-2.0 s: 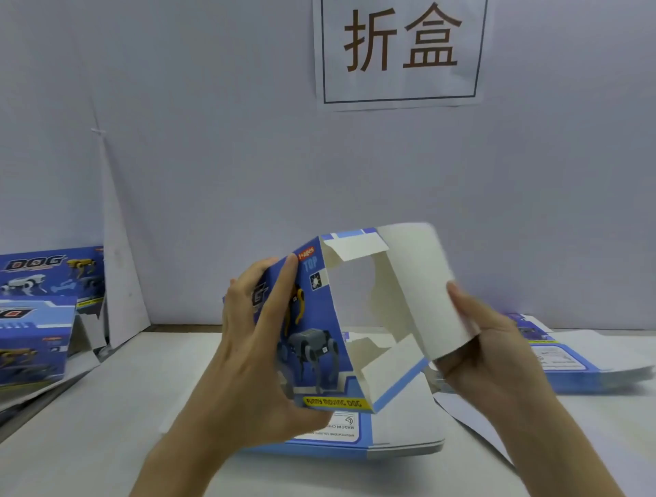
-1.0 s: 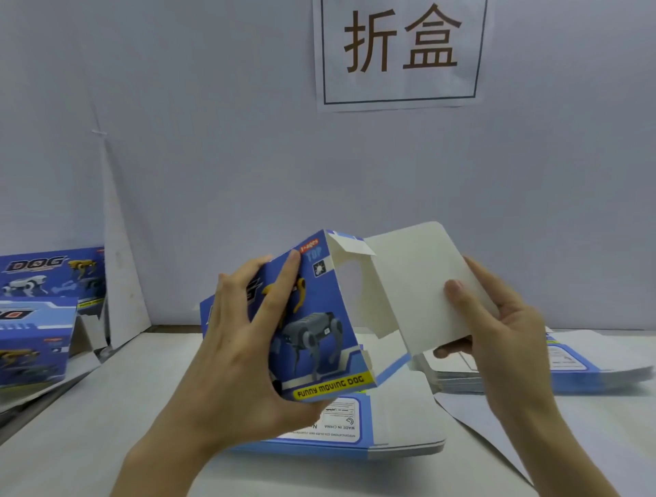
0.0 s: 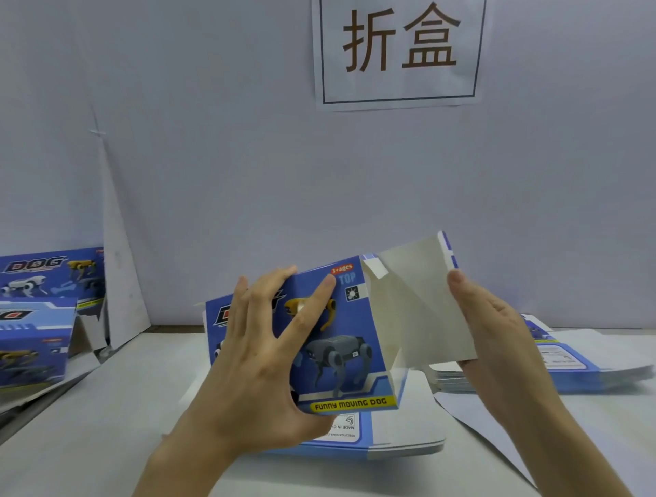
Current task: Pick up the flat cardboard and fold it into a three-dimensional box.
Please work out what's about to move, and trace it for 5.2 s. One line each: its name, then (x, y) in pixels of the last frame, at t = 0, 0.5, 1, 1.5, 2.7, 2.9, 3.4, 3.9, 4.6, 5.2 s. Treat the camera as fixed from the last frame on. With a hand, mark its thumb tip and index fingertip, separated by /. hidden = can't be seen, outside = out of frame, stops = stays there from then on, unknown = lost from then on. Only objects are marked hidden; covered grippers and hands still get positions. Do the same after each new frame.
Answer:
blue robot dog toy box: (313, 336) (307, 337) (309, 337) (308, 339) (335, 296) (345, 354) (347, 354) (335, 359) stops
left hand: (351, 401)/(326, 273) (369, 399)/(331, 276) (374, 407)/(337, 269) (368, 409)/(337, 273) (307, 309)/(245, 266) (330, 348)/(289, 264) (319, 346)/(306, 281) (306, 342)/(289, 284) (304, 343)/(284, 282) (269, 327)/(278, 335)
right hand: (454, 277)/(422, 283) (394, 304)/(383, 260) (372, 340)/(381, 251) (362, 357)/(377, 258) (412, 335)/(425, 271) (434, 304)/(429, 261) (425, 297)/(425, 276) (407, 314)/(397, 300) (390, 327)/(387, 292) (383, 335)/(381, 301)

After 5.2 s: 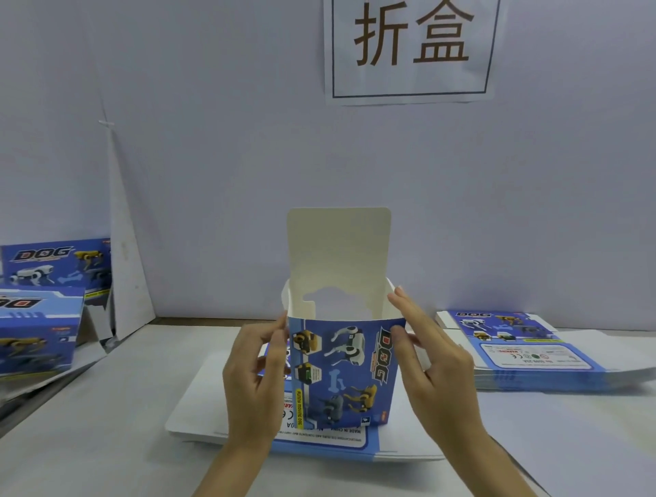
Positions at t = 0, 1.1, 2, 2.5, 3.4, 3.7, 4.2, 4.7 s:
blue robot dog toy box: (343, 354) (360, 349) (371, 323) (356, 308) (350, 325) (336, 330) (348, 347) (335, 331)
left hand: (280, 320)/(288, 328) (326, 332)/(306, 272) (358, 343)/(339, 299) (317, 328)/(317, 306) (362, 397)/(300, 262) (352, 399)/(302, 279) (345, 415)/(307, 277) (339, 409)/(310, 282)
right hand: (393, 329)/(392, 295) (416, 314)/(412, 285) (396, 330)/(404, 294) (413, 320)/(411, 284) (479, 273)/(460, 262) (432, 303)/(414, 297) (432, 326)/(395, 322) (450, 295)/(446, 281)

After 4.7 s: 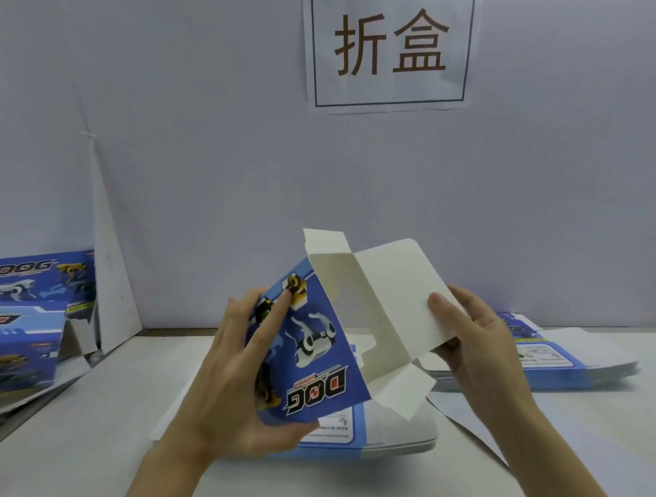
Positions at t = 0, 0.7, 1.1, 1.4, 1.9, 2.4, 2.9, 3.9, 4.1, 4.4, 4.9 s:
blue robot dog toy box: (318, 338) (329, 351) (330, 352) (329, 351) (310, 315) (326, 341) (331, 337) (324, 333) (332, 337) (333, 335) (359, 326)
left hand: (322, 416)/(291, 290) (342, 425)/(318, 308) (342, 426)/(319, 309) (339, 425)/(319, 310) (334, 387)/(276, 279) (320, 339)/(282, 292) (311, 337)/(304, 335) (302, 333)/(304, 357) (301, 334)/(304, 358) (301, 334)/(308, 349) (336, 382)/(312, 349)
right hand: (430, 299)/(426, 285) (468, 278)/(458, 281) (459, 286)/(437, 287) (455, 292)/(437, 288) (465, 289)/(449, 275) (324, 380)/(358, 299) (363, 359)/(374, 302) (377, 346)/(384, 294) (373, 348)/(383, 297) (361, 347)/(380, 300) (380, 381)/(380, 352)

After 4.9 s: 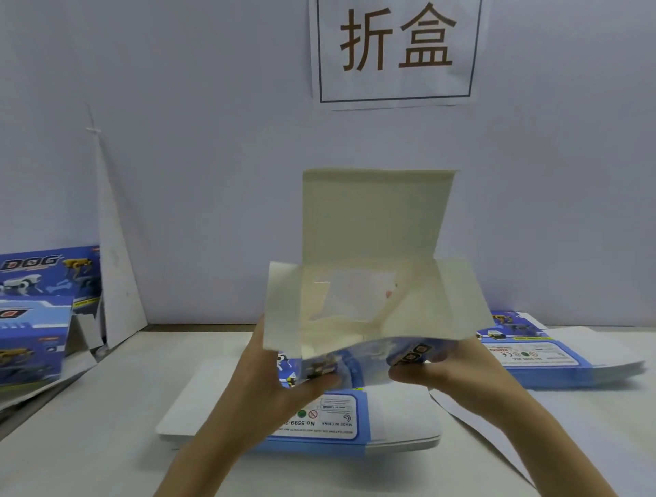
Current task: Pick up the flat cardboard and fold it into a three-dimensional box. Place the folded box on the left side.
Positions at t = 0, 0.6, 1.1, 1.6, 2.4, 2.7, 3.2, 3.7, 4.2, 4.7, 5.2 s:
blue robot dog toy box: (364, 323) (334, 318) (205, 258) outside hidden hidden hidden hidden hidden hidden hidden
blue robot dog toy box: (323, 410) (323, 410) (323, 410) (323, 410) (323, 410) (301, 403) (305, 401) (332, 269) (380, 309) (382, 321) (366, 327)
left hand: (341, 378)/(317, 345) (298, 364)/(303, 318) (162, 276)/(168, 278) (303, 437)/(302, 382) (305, 456)/(299, 444) (299, 496)/(300, 438) (297, 427)/(305, 386) (265, 278)/(265, 253) (317, 309)/(284, 258) (351, 337)/(317, 279) (313, 334)/(301, 302)
right hand: (385, 378)/(385, 348) (363, 350)/(365, 298) (310, 418)/(320, 394) (324, 434)/(317, 375) (338, 434)/(328, 398) (340, 450)/(327, 404) (339, 407)/(331, 401) (405, 306)/(435, 259) (409, 307)/(422, 270) (406, 316)/(384, 318) (416, 316)/(400, 299)

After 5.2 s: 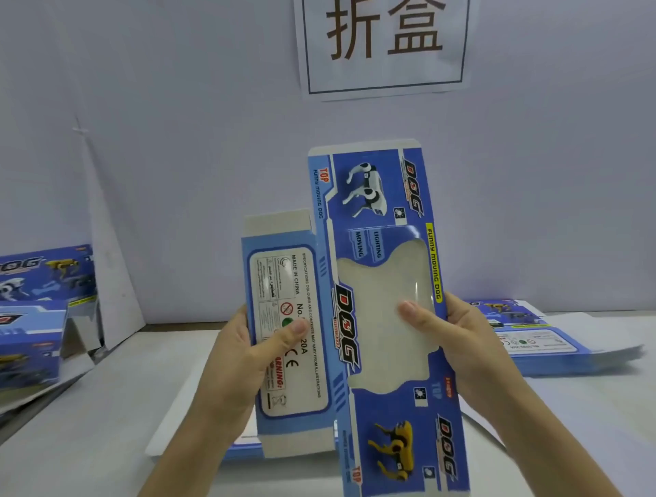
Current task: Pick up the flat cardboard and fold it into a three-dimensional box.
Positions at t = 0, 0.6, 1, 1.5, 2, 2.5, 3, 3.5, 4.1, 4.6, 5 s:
blue robot dog toy box: (348, 323) (350, 323) (351, 321) (352, 321) (355, 319) (353, 322) (356, 322) (356, 321) (361, 300) (329, 311) (334, 290)
left hand: (302, 330)/(291, 298) (304, 329)/(296, 299) (304, 327)/(296, 299) (304, 329)/(298, 298) (308, 332)/(306, 306) (306, 328)/(296, 300) (309, 330)/(304, 307) (307, 329)/(304, 305) (385, 349)/(293, 261) (286, 310)/(292, 297) (311, 306)/(280, 272)
right hand: (406, 309)/(392, 292) (411, 308)/(397, 294) (413, 308)/(398, 294) (415, 307)/(397, 293) (418, 309)/(400, 296) (411, 307)/(398, 291) (416, 307)/(402, 291) (415, 305)/(402, 291) (394, 297)/(391, 282) (392, 307)/(402, 254) (396, 312)/(387, 295)

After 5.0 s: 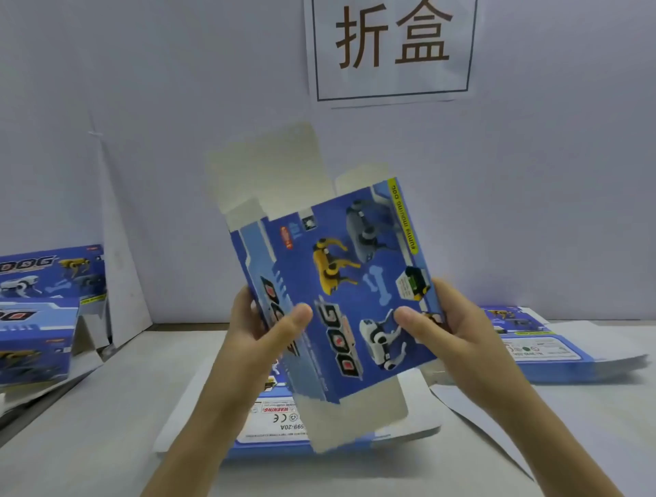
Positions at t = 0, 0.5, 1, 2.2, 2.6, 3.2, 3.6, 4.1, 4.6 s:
blue robot dog toy box: (340, 292) (372, 307) (392, 319) (375, 324) (385, 317) (364, 330) (349, 339) (348, 342) (381, 314)
left hand: (318, 307)/(288, 274) (344, 378)/(311, 277) (353, 388)/(329, 313) (347, 393)/(332, 294) (355, 368)/(330, 276) (322, 320)/(319, 306) (290, 329)/(295, 352) (282, 310)/(285, 351) (358, 397)/(328, 266)
right hand: (401, 315)/(392, 298) (486, 270)/(402, 259) (484, 291)/(409, 277) (416, 312)/(420, 345) (446, 309)/(447, 335) (418, 316)/(422, 348) (397, 320)/(404, 345) (401, 317)/(406, 338) (427, 290)/(420, 304)

